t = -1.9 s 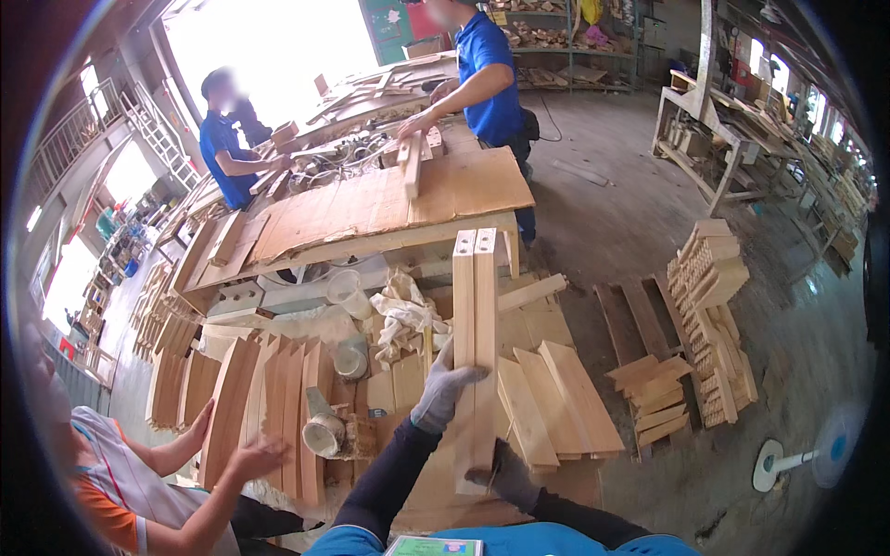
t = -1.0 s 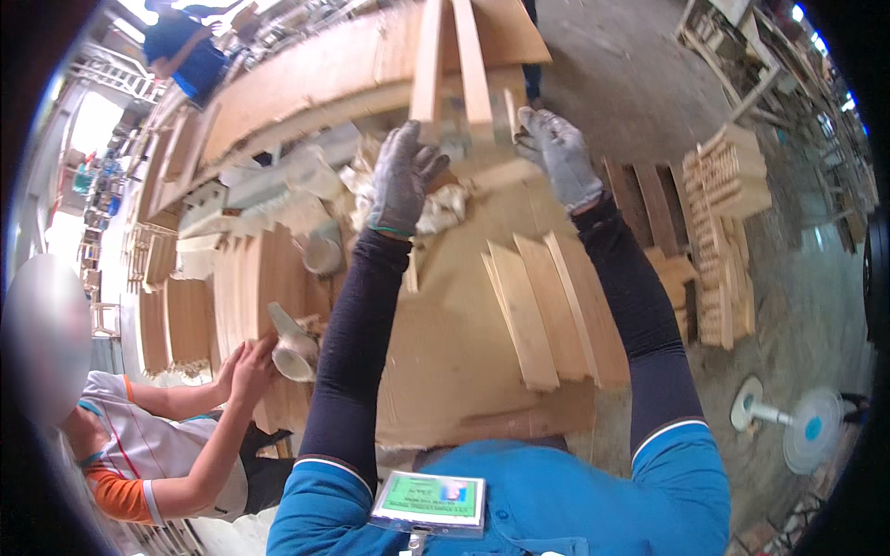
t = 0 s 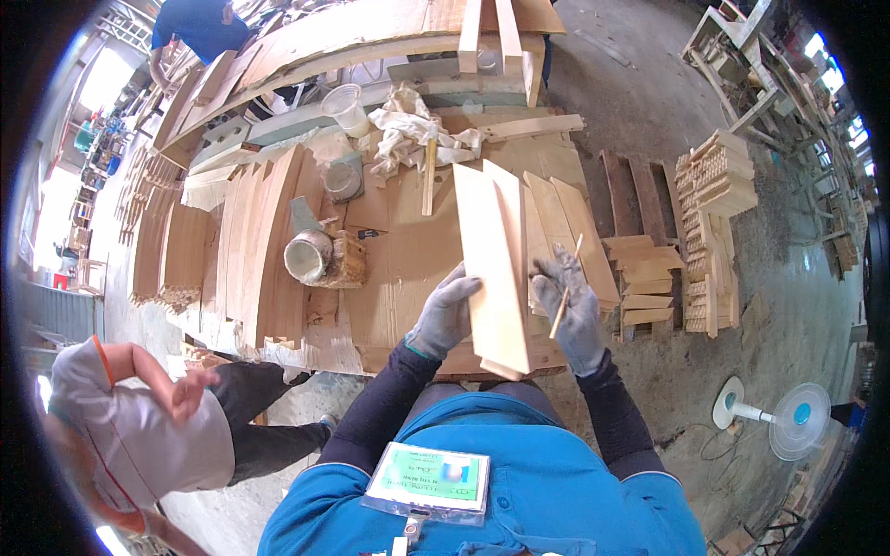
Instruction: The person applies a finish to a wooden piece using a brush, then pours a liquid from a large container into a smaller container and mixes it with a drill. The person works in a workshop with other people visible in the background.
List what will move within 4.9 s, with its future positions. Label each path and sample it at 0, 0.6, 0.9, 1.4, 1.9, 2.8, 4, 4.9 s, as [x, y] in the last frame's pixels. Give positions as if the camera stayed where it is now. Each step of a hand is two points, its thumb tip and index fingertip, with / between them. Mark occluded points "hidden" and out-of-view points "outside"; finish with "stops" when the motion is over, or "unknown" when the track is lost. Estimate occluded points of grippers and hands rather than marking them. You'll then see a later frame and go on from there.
short drilled wooden piece: [487, 267] [306, 319] [257, 354] [265, 360] [270, 355] [363, 307] [400, 291] [394, 294]
short drilled wooden piece: [512, 257] [325, 322] [277, 355] [279, 358] [283, 354] [381, 318] [420, 306] [416, 306]
thin wooden glue brush: [566, 286] [358, 300] [338, 255] [341, 245] [356, 259] [439, 264] [489, 285] [470, 218]
left hand: [477, 284]/[492, 260] [322, 353]/[339, 325] [284, 403]/[282, 375] [289, 416]/[281, 382] [292, 411]/[282, 374] [362, 396]/[345, 322] [394, 386]/[382, 306] [394, 391]/[374, 308]
right hand: [530, 287]/[548, 252] [363, 318]/[357, 291] [329, 255]/[332, 250] [328, 249]/[330, 247] [348, 253]/[349, 255] [451, 247]/[450, 259] [496, 287]/[506, 285] [420, 232]/[438, 236]

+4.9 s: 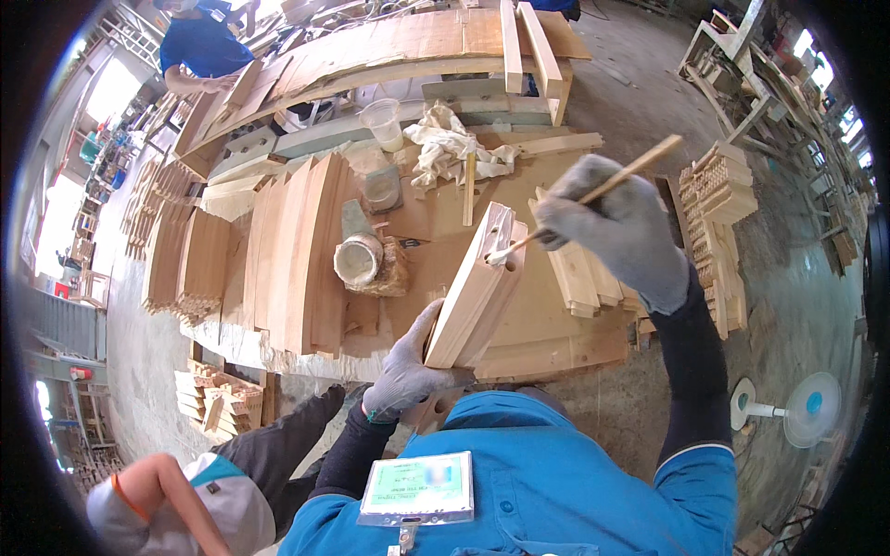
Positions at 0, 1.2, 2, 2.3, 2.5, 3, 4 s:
short drilled wooden piece: [466, 288] [405, 304] [323, 371] [322, 368] [321, 366] [309, 367] [408, 304]
short drilled wooden piece: [492, 296] [432, 310] [343, 368] [342, 366] [341, 364] [330, 365] [438, 306]
thin wooden glue brush: [587, 197] [471, 183] [393, 249] [400, 256] [400, 262] [413, 262] [524, 251]
left hand: [474, 380]/[446, 302] [429, 389]/[391, 324] [362, 430]/[328, 390] [358, 429]/[327, 387] [357, 428]/[327, 385] [352, 424]/[320, 385] [425, 400]/[399, 323]
right hand: [547, 208]/[556, 213] [454, 202]/[454, 197] [377, 253]/[382, 253] [384, 257]/[389, 258] [383, 264]/[388, 265] [412, 256]/[410, 253] [526, 252]/[536, 251]

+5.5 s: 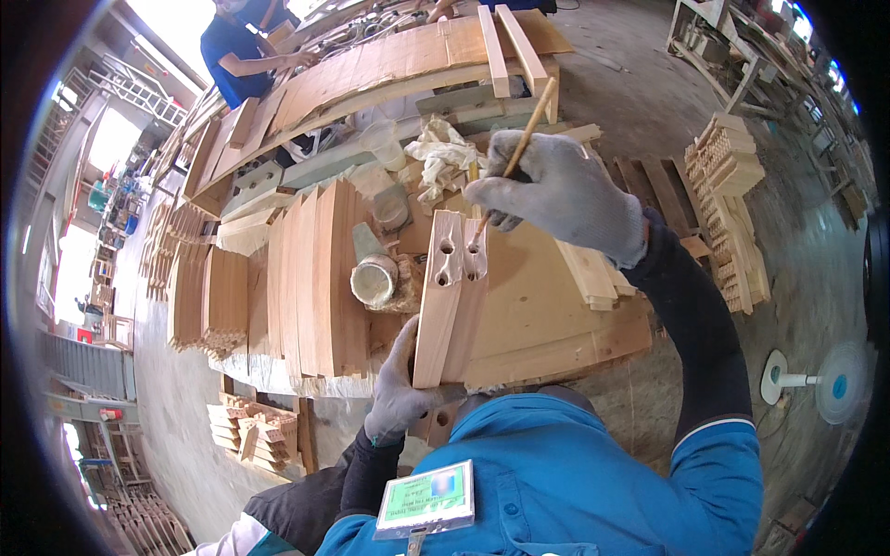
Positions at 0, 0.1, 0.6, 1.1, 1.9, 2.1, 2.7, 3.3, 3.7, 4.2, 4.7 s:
short drilled wooden piece: [438, 299] [434, 298] [428, 295] [459, 289] [506, 128] [505, 119] [449, 80] [470, 41] [475, 36] stops
short drilled wooden piece: [466, 303] [462, 302] [458, 298] [493, 290] [544, 152] [561, 115] [502, 33] stops
thin wooden glue brush: [516, 156] [514, 155] [579, 198] [594, 217] [573, 244] [581, 170] [501, 34] [587, 96] [558, 146] [522, 205] [507, 201]
left hand: [463, 390]/[428, 318] [463, 390]/[427, 317] [465, 391]/[426, 313] [489, 396]/[458, 308] [535, 179]/[513, 158] [507, 123]/[511, 131] [440, 91]/[448, 99] [476, 41]/[462, 36] [463, 102]/[461, 92] [482, 346]/[468, 344] [509, 365]/[498, 349]
right hand: [476, 191]/[489, 192] [479, 192]/[495, 192] [559, 204]/[565, 202] [597, 222]/[606, 213] [546, 239]/[578, 179] [563, 158]/[594, 113] [493, 37]/[502, 25] [577, 87]/[572, 79] [540, 215]/[527, 199] [538, 260]/[526, 244] [605, 362]/[606, 344]

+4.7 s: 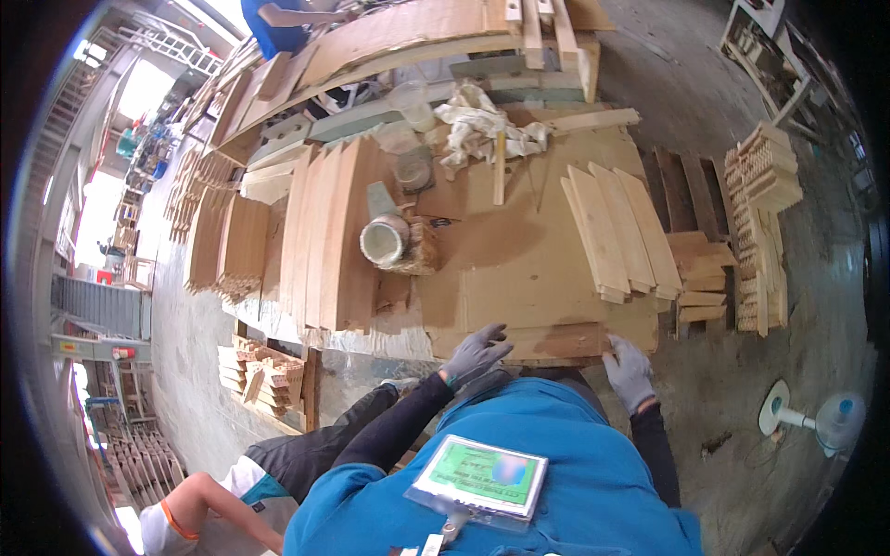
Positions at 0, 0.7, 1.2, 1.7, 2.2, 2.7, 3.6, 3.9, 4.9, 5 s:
white cup on a flat grey plate: [413, 168] [413, 168] [413, 168] [420, 183] [442, 164] [686, 365] [766, 379] [748, 323] [710, 280] [709, 275]
left hand: [508, 344]/[501, 325] [484, 315]/[455, 288] [479, 326]/[431, 301] [477, 325]/[433, 306] [469, 323]/[431, 296] [492, 345]/[484, 313] [754, 362]/[757, 355] [735, 299]/[740, 306] [693, 282]/[695, 282] [696, 283]/[695, 280]
right hand: [606, 357]/[610, 338] [592, 332]/[596, 316] [450, 159]/[448, 150] [432, 153]/[432, 152] [500, 155]/[496, 152] [718, 381]/[715, 377] [779, 434]/[776, 431] [787, 408]/[785, 405] [787, 289]/[785, 290] [782, 277]/[780, 279]

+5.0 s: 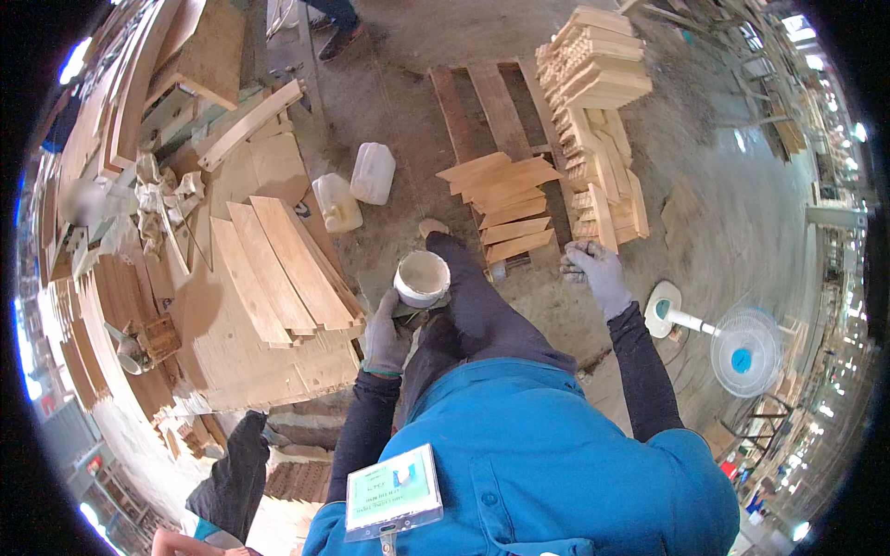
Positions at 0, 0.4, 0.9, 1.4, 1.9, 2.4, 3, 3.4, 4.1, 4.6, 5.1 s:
white cup on a flat grey plate: [421, 279] [418, 238] [403, 233] [395, 254] [380, 224] [387, 286] [385, 292] [382, 291] [380, 294] [382, 284] [379, 273]
yellowish plastic jug: [337, 203] [337, 203] [337, 203] [337, 203] [337, 203] [337, 203] [337, 203] [337, 203] [337, 213] [329, 240] [319, 255]
white jug cap: [334, 222] [334, 222] [334, 222] [334, 222] [334, 222] [334, 222] [330, 222] [395, 221] [402, 235] stops
left hand: [400, 297]/[406, 287] [414, 257]/[405, 248] [406, 244]/[398, 243] [397, 263]/[394, 265] [388, 247]/[386, 244] [403, 301]/[395, 297] [400, 309]/[388, 307] [399, 306]/[389, 304] [388, 309]/[382, 304] [395, 299]/[391, 295] [392, 284]/[387, 278]
right hand: [573, 250]/[572, 252] [529, 211]/[531, 214] [515, 210]/[520, 205] [518, 211]/[513, 192] [513, 203]/[513, 187] [378, 204]/[370, 198] [333, 225]/[322, 217] [397, 222]/[387, 216] [312, 187]/[313, 190] [305, 227]/[313, 227] [316, 261]/[317, 259]

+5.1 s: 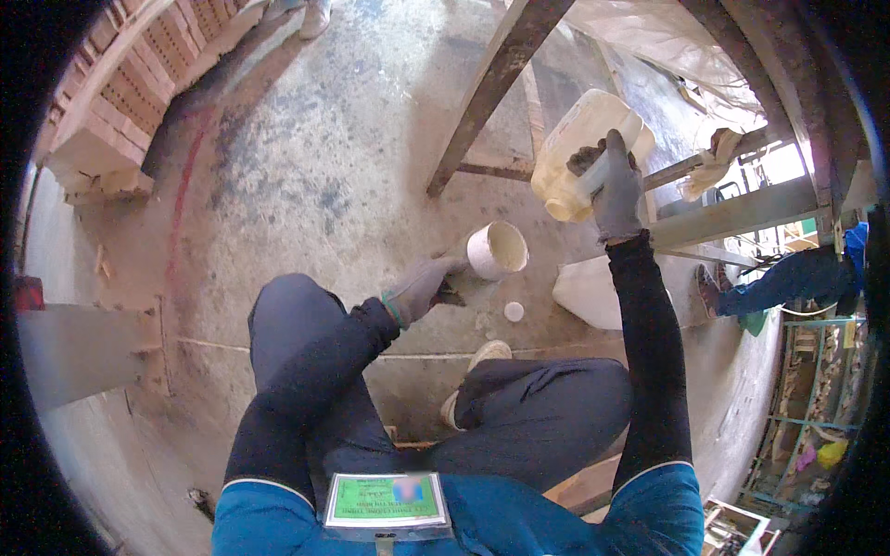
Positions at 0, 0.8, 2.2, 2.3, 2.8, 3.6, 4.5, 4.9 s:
white cup on a flat grey plate: [496, 250] [488, 260] [487, 260] [482, 261] stops
yellowish plastic jug: [590, 153] [566, 180] [562, 189] [555, 191] stops
left hand: [462, 267]/[471, 262] [481, 278]/[475, 277] [472, 295]/[478, 284] [473, 295]/[475, 283] [469, 280]/[467, 276] [475, 291]/[471, 276] [468, 302]/[472, 283] [476, 308]/[470, 299]
right hand: [615, 136]/[604, 143] [545, 230]/[542, 222] [518, 255]/[518, 242] [515, 260]/[514, 244] [514, 261]/[515, 248] [519, 265]/[519, 246] [517, 269]/[509, 256] [514, 276]/[512, 263]

